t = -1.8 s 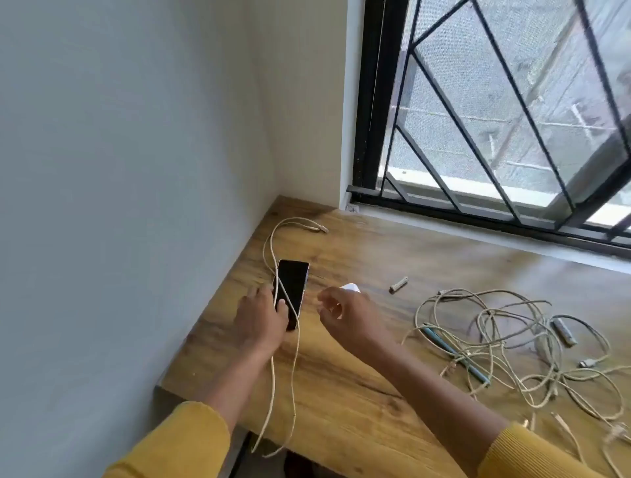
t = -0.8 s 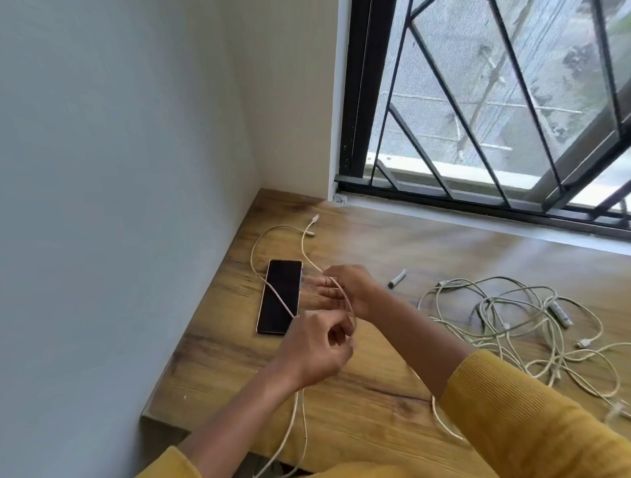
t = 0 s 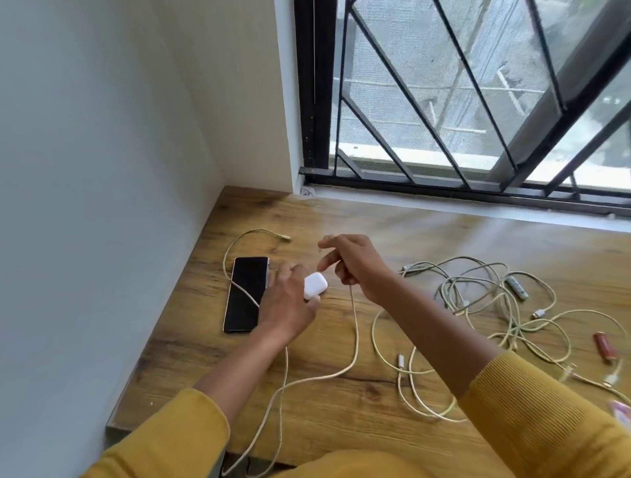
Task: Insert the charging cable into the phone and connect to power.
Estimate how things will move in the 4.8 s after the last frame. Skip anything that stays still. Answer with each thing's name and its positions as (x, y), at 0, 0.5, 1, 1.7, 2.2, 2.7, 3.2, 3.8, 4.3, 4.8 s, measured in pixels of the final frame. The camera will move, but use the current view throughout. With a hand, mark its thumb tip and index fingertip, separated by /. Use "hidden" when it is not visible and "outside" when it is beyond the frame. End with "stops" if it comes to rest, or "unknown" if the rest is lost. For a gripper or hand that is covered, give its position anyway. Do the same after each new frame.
white earbud charging case: (314, 285) (322, 283) (320, 270) (310, 261) (313, 260) (311, 262) (308, 260) (306, 280) (306, 261) (305, 251)
white charging cable: (353, 363) (366, 362) (371, 362) (369, 367) (370, 369) (369, 368) (366, 364) (360, 361) (360, 351) (358, 368)
yellowed charging cable: (287, 358) (287, 358) (287, 358) (287, 358) (287, 358) (287, 358) (287, 358) (287, 358) (287, 358) (286, 322)
left hand: (316, 294)/(308, 269) (327, 289)/(317, 270) (336, 270)/(324, 257) (305, 250)/(320, 241) (315, 252)/(320, 236) (312, 256)/(316, 240) (310, 256)/(311, 238) (316, 271)/(304, 263) (233, 266)/(226, 260) (231, 254)/(236, 256)
right hand: (331, 242)/(321, 249) (360, 256)/(345, 253) (354, 239)/(352, 241) (337, 258)/(341, 262) (343, 267)/(349, 270) (340, 269)/(347, 273) (336, 268)/(340, 273) (296, 295)/(309, 264) (300, 270)/(317, 251) (296, 264)/(320, 243)

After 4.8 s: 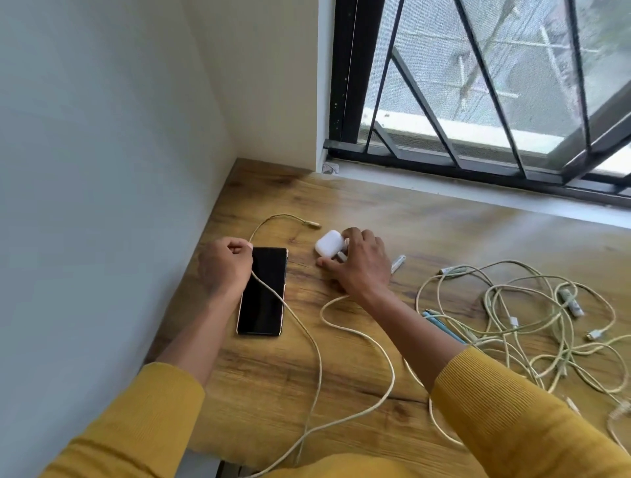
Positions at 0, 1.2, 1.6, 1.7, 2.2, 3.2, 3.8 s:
black smartphone: (263, 291) (263, 291) (266, 292) (267, 292) (263, 275) (270, 264) (274, 264)
yellowed charging cable: (308, 332) (333, 340) (343, 349) (344, 350) (360, 369) (361, 373) (364, 380)
left hand: (245, 245)/(250, 247) (274, 298)/(259, 288) (290, 309)/(240, 282) (292, 308)/(241, 282) (284, 265)/(273, 272) (286, 248)/(283, 256) (295, 256)/(291, 263)
right hand: (318, 259)/(345, 235) (335, 263)/(319, 256) (316, 280)/(324, 282) (318, 285)/(325, 289) (312, 317)/(316, 325) (314, 306)/(314, 314) (316, 306)/(318, 315)

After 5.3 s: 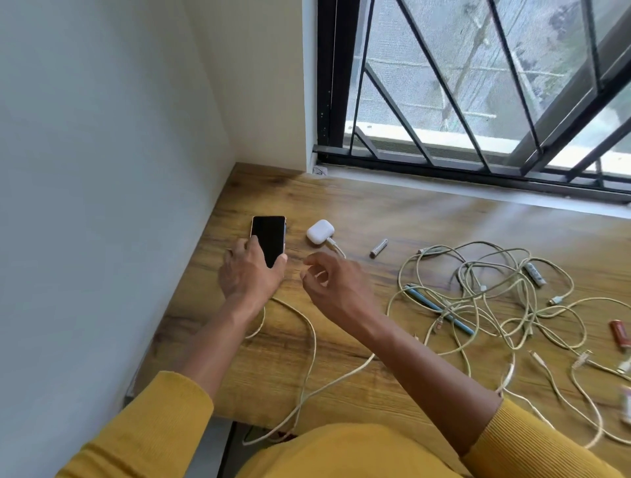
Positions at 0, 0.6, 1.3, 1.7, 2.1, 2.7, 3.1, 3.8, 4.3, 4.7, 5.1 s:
left hand: (285, 253)/(253, 240) (270, 310)/(255, 287) outside outside (225, 461)/(209, 442) (209, 421)/(203, 413) (205, 404)/(201, 400) (218, 411)/(195, 402) (220, 421)/(182, 415) (221, 440)/(203, 423) outside/(201, 474)
right hand: (303, 270)/(304, 261) (280, 303)/(285, 281) outside outside (231, 465)/(225, 446) (236, 433)/(229, 418) (213, 394)/(211, 371) (205, 393)/(203, 370) (202, 402)/(207, 371) (212, 437)/(223, 397) outside/(226, 448)

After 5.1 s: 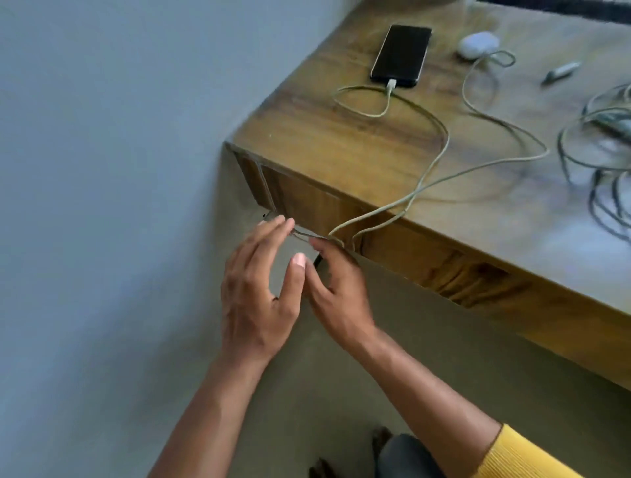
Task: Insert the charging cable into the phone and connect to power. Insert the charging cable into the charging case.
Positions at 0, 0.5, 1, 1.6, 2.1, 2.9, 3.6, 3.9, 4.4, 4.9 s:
black smartphone: (401, 55) (401, 55) (401, 55) (401, 55) (405, 49) outside outside outside outside outside
yellowed charging cable: (441, 125) (441, 125) (441, 125) (441, 125) (441, 125) (447, 138) (478, 44) (480, 41) (484, 27) (486, 21)
left hand: (296, 255)/(288, 221) (368, 112)/(363, 54) outside (449, 2)/(426, 1) (379, 38)/(377, 40) outside outside outside outside outside
right hand: (303, 254)/(308, 236) (431, 72)/(405, 80) outside outside (442, 29)/(442, 30) outside outside outside outside outside

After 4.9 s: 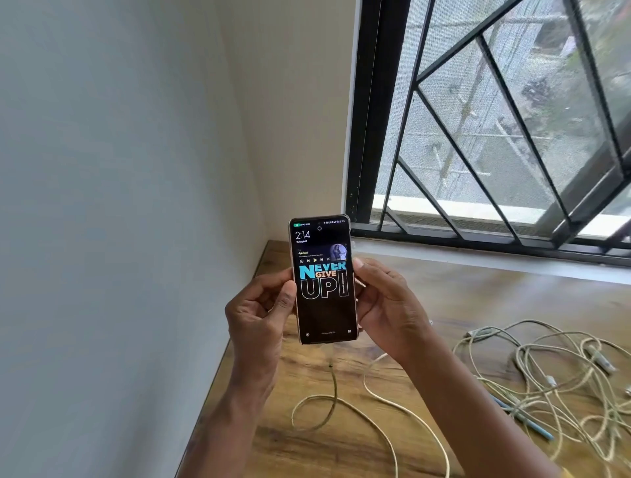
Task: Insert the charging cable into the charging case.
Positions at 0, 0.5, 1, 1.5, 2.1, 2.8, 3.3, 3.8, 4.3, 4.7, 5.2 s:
black smartphone: (323, 279) (319, 285) (319, 292) (313, 297) (310, 325) (310, 336) (326, 367) stops
white earbud charging case: (361, 313) (361, 313) (361, 313) (361, 313) (361, 313) (361, 313) (361, 313) (361, 313) (362, 308) (368, 288) (395, 263)
white charging cable: (436, 437) (436, 437) (436, 437) (436, 437) (436, 437) (436, 437) (436, 437) (436, 437) (438, 432) (448, 432) (480, 450)
left hand: (290, 286)/(291, 272) (285, 291)/(287, 277) (287, 297)/(287, 284) (283, 300)/(283, 289) (286, 324)/(286, 317) (288, 334)/(290, 331) (319, 321)/(312, 307) (367, 325)/(349, 303) (368, 322)/(356, 296) (370, 309)/(361, 270) (387, 291)/(384, 238)
right hand: (354, 260)/(338, 267) (345, 271)/(333, 273) (344, 278)/(331, 276) (337, 286)/(326, 282) (330, 317)/(321, 314) (333, 333)/(324, 331) (353, 316)/(347, 306) (374, 312)/(372, 299) (380, 308)/(376, 296) (385, 296)/(380, 275) (417, 279)/(418, 247)

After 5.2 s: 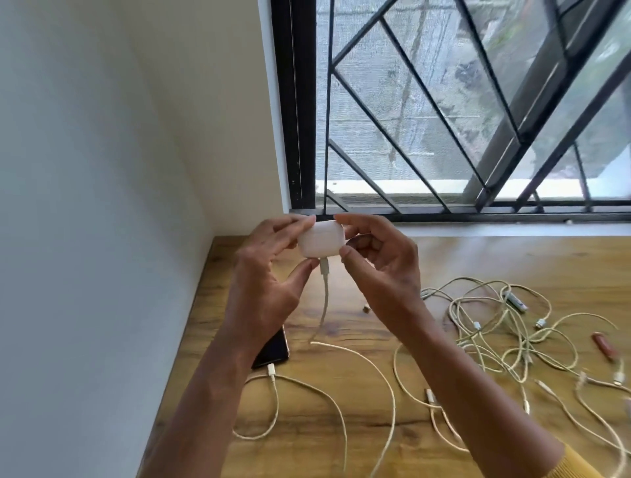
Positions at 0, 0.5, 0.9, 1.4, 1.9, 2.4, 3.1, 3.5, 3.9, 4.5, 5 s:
white earbud charging case: (321, 239) (346, 230) (362, 210) (381, 201) (386, 188) (387, 185) (387, 183) (384, 185) (380, 187) (366, 189) (367, 187)
left hand: (317, 265)/(308, 215) (329, 258)/(330, 206) (344, 242)/(327, 187) (358, 232)/(341, 172) (360, 222)/(340, 160) (362, 219)/(342, 156) (362, 218)/(342, 156) (359, 220)/(345, 160) (363, 220)/(343, 160) (356, 213)/(333, 158) (353, 212)/(328, 154)
right hand: (343, 250)/(340, 220) (366, 245)/(364, 209) (377, 227)/(377, 187) (391, 220)/(392, 178) (397, 209)/(399, 164) (399, 207)/(400, 164) (399, 205)/(400, 161) (393, 205)/(395, 163) (387, 209)/(391, 170) (369, 223)/(378, 189) (357, 230)/(350, 242)

